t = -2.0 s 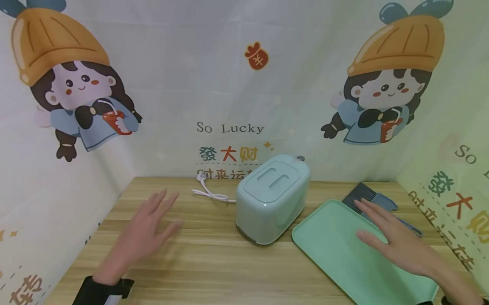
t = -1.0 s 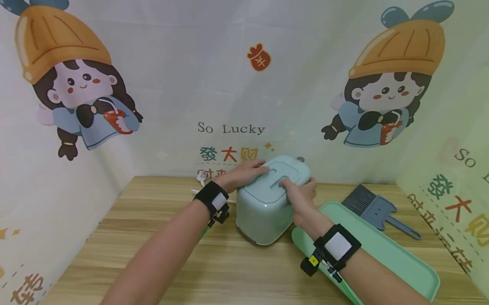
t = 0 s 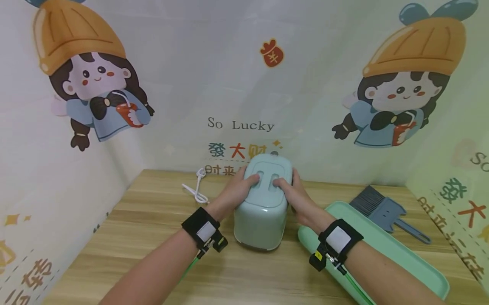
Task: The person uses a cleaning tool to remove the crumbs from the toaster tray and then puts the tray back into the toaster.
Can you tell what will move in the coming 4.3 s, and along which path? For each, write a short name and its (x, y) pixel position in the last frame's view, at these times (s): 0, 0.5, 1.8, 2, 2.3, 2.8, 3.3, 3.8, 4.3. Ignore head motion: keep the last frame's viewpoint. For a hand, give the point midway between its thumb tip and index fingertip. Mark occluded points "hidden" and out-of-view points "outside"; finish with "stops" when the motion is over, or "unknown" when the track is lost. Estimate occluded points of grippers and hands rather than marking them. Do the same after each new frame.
left hand: (249, 168) (239, 170) (233, 170) (236, 169) (246, 176) (256, 197) stops
right hand: (275, 171) (266, 172) (254, 193) (273, 197) (275, 233) (264, 240) (257, 238) stops

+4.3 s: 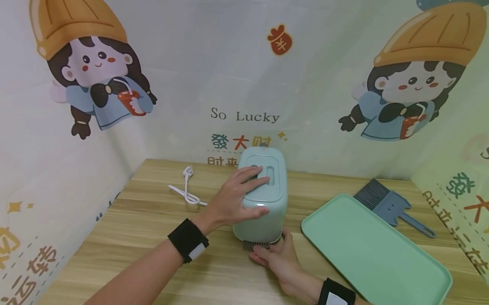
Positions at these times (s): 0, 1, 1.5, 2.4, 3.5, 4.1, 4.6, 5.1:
metal crumb tray with gray handle: (254, 246) (256, 254) (256, 257) (256, 260) (257, 266) (259, 269) (270, 271) (296, 263)
right hand: (260, 231) (256, 244) (255, 251) (255, 259) (257, 274) (262, 284) (274, 290) (295, 278)

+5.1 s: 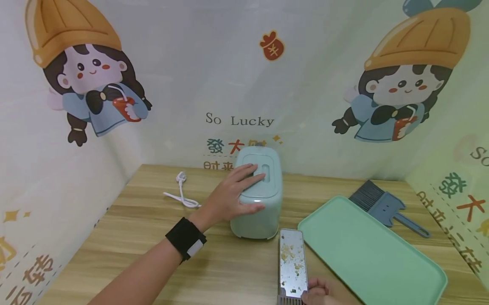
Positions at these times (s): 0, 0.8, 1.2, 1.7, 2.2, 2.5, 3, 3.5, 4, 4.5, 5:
metal crumb tray with gray handle: (293, 266) (309, 219) (308, 215) (305, 218) (302, 221) stops
green plastic serving tray: (370, 252) (370, 252) (370, 252) (370, 252) (370, 252) (370, 252) (370, 252) (371, 253) (361, 250) (338, 238) (329, 225)
left hand: (256, 188) (238, 218) (267, 244) (285, 230) (286, 231) (285, 232) (283, 233) stops
right hand: (292, 281) (305, 231) (302, 227) (300, 231) (298, 231) (307, 224) (369, 215) (385, 233) (377, 234) (360, 230) (352, 225)

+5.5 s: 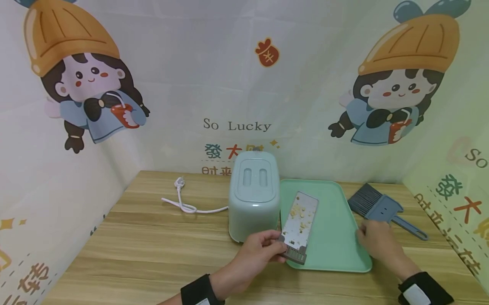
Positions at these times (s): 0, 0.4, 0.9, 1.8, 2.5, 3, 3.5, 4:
metal crumb tray with gray handle: (300, 226) (300, 226) (301, 227) (302, 227) (301, 229) (304, 231) (294, 248) (299, 247)
blue cleaning brush: (384, 210) (384, 210) (383, 211) (386, 201) (391, 187) (356, 186) (330, 213) (329, 227)
right hand: (346, 228) (381, 208) (391, 219) (397, 196) (408, 177) (372, 165) (342, 185) (339, 199)

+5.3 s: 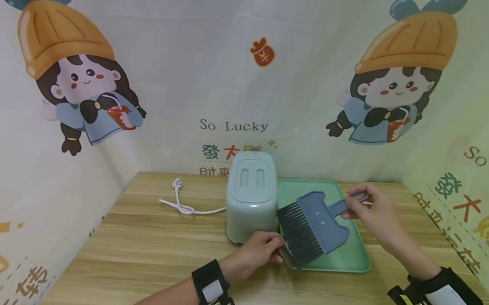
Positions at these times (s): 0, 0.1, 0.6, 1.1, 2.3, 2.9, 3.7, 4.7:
metal crumb tray with gray handle: (289, 253) (286, 254) (300, 247) (297, 247) (304, 244) (302, 243) (302, 241) (302, 237)
blue cleaning brush: (322, 222) (321, 227) (340, 220) (331, 226) (349, 217) (339, 217) (341, 212) (355, 206)
right hand: (334, 193) (331, 197) (348, 192) (339, 198) (355, 190) (349, 191) (350, 188) (368, 185)

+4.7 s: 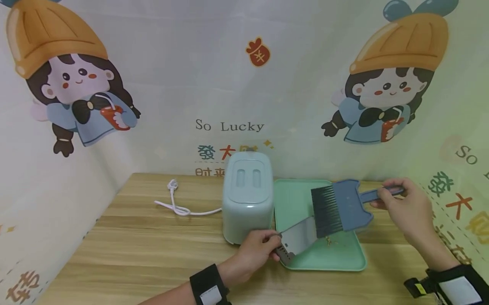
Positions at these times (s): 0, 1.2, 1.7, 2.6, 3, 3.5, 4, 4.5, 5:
blue cleaning brush: (351, 205) (346, 206) (341, 197) (354, 221) (343, 225) (341, 224) (353, 223) (345, 232) (354, 221)
right hand: (363, 185) (358, 186) (355, 180) (363, 196) (354, 197) (353, 198) (360, 198) (353, 203) (362, 194)

